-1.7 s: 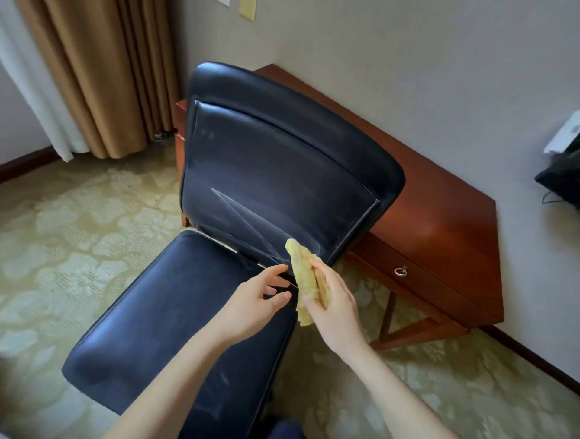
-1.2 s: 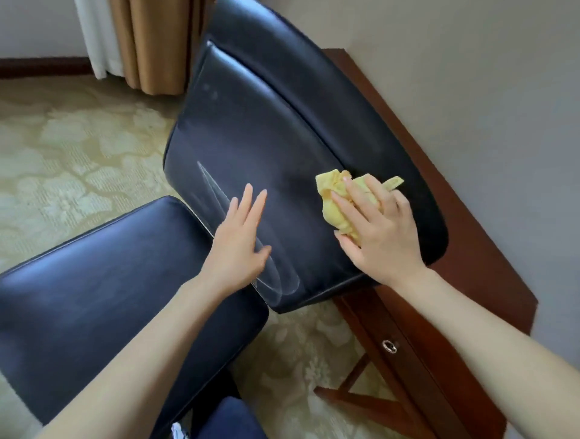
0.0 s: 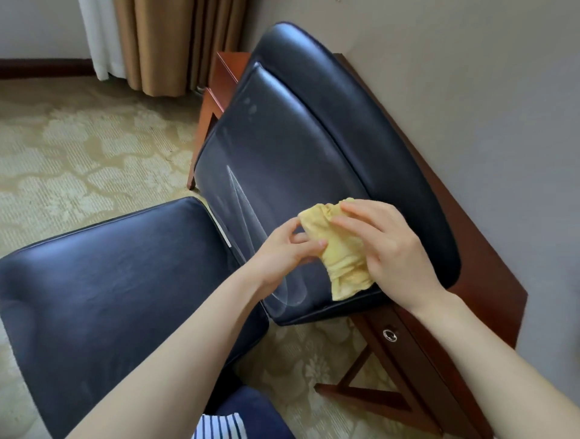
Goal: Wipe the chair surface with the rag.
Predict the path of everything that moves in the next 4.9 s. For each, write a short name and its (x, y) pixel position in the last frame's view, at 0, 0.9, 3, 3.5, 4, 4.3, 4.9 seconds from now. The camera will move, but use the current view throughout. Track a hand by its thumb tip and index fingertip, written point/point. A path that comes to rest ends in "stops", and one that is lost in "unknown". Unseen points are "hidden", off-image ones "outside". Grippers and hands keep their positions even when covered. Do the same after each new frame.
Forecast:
yellow rag: (339, 246) (377, 248) (322, 218) (292, 176) (315, 264) (375, 221) (343, 276)
black leather swivel chair: (263, 217) (263, 217) (259, 197) (259, 201) (253, 201) (259, 199) (259, 198)
left hand: (326, 242)/(323, 219) (340, 244)/(354, 210) (248, 201)/(264, 153) (226, 186)/(269, 147) (230, 197)/(261, 150) (262, 217)/(284, 170) (291, 225)/(305, 177)
right hand: (357, 229)/(337, 213) (383, 237)/(394, 213) (320, 223)/(316, 227) (285, 181)/(275, 183) (297, 267)/(303, 285) (378, 216)/(357, 215) (342, 271)/(326, 275)

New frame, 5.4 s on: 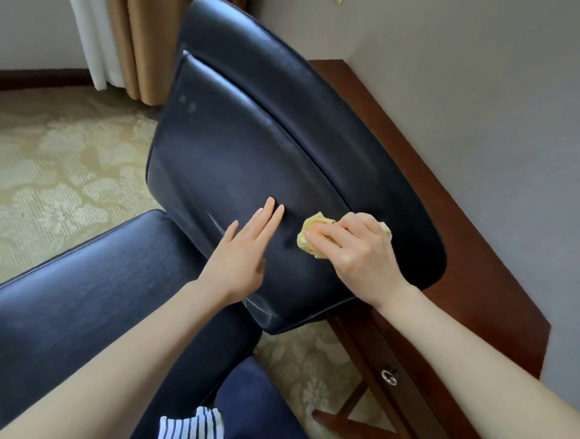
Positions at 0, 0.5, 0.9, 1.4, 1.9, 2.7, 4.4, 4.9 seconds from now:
yellow rag: (333, 234) (203, 116) (176, 175) (257, 274) (263, 173) (164, 173) hidden (228, 237)
black leather swivel chair: (240, 217) (245, 230) (245, 230) (245, 230) (244, 234) (216, 232) hidden (229, 279)
left hand: (260, 254)/(280, 201) (168, 252)/(152, 201) (142, 261)/(119, 212) (171, 265)/(161, 218) (220, 249)/(221, 199) (187, 282)/(174, 243) unknown
right hand: (329, 227)/(317, 232) (201, 113)/(192, 121) (174, 184)/(163, 186) (264, 293)/(265, 296) (271, 166)/(260, 180) (146, 194)/(148, 195) unknown

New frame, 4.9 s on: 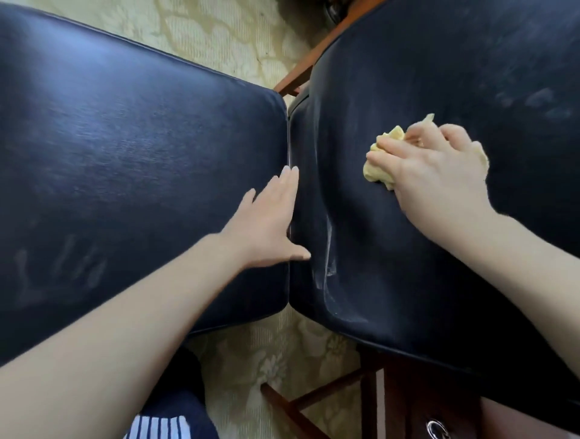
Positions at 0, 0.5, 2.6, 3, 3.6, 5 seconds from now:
yellow rag: (412, 152) (348, 203) (424, 212) (396, 68) (330, 133) (345, 117)
black leather swivel chair: (362, 208) (367, 211) (372, 196) (370, 189) (341, 197) (350, 211)
left hand: (311, 252)/(294, 163) (341, 329)/(311, 253) (341, 219)/(328, 176) (340, 217)/(343, 174) (272, 178)/(287, 157) (304, 236)/(339, 190)
right hand: (398, 161)/(376, 151) (315, 232)/(312, 229) (403, 253)/(388, 231) (381, 89)/(368, 65) (297, 158)/(301, 150) (315, 143)/(317, 139)

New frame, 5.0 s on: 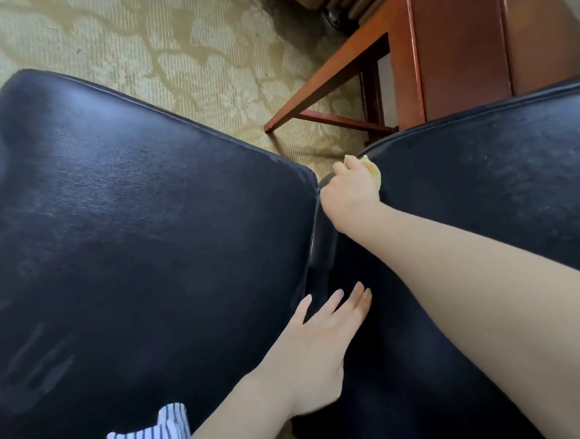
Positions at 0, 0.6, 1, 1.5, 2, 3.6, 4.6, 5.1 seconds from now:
yellow rag: (367, 172) (337, 345) (383, 421) hidden hidden outside hidden hidden
black leather swivel chair: (385, 294) (388, 297) (412, 328) (461, 378) (461, 378) (461, 378) (461, 378) (494, 422)
left hand: (333, 342)/(372, 283) (293, 274)/(324, 242) (362, 341)/(422, 289) outside unknown
right hand: (333, 206)/(334, 197) (312, 379)/(311, 361) (373, 430)/(372, 414) outside unknown

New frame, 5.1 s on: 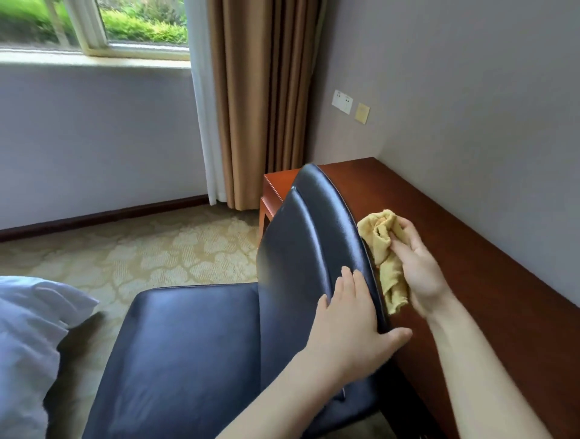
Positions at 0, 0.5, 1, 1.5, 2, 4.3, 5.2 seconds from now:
yellow rag: (385, 253) (374, 306) outside outside outside outside outside
black leather swivel chair: (290, 326) (272, 359) outside outside outside outside outside
left hand: (402, 326)/(360, 265) (380, 393)/(352, 306) outside outside outside outside outside
right hand: (386, 233)/(376, 219) (366, 281)/(357, 277) outside outside outside outside outside

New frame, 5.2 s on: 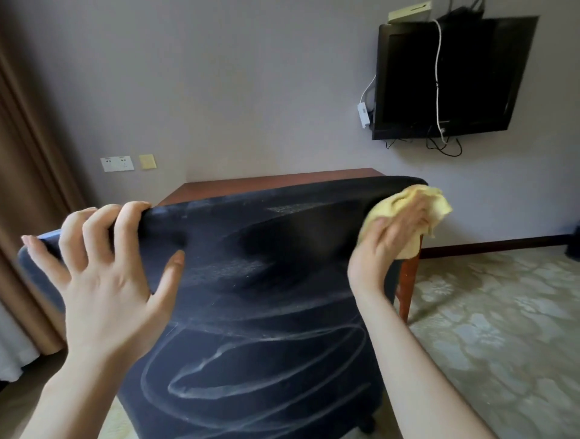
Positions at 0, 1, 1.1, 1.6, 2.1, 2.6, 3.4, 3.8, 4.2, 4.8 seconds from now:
yellow rag: (408, 217) (219, 206) (252, 206) (432, 197) (300, 231) (273, 287) (168, 297) (269, 295) (224, 244) (252, 323)
black leather swivel chair: (254, 326) (249, 346) (250, 345) (252, 343) (253, 354) (252, 369) (245, 366) (246, 369) (245, 365) (260, 371)
left hand: (177, 250)/(142, 210) (161, 289)/(148, 212) (163, 287)/(149, 212) (182, 284)/(165, 211) (185, 291)/(170, 210) (117, 290)/(80, 200) (60, 321)/(52, 229) (52, 331)/(52, 231) (59, 332)/(49, 231) (55, 329)/(56, 230)
right hand: (386, 214)/(423, 198) (183, 235)/(164, 203) (220, 235)/(203, 206) (415, 195)/(432, 182) (266, 238)/(296, 203) (286, 288)/(258, 287) (186, 315)/(137, 310) (277, 302)/(252, 307) (219, 271)/(179, 256) (276, 337)/(229, 337)

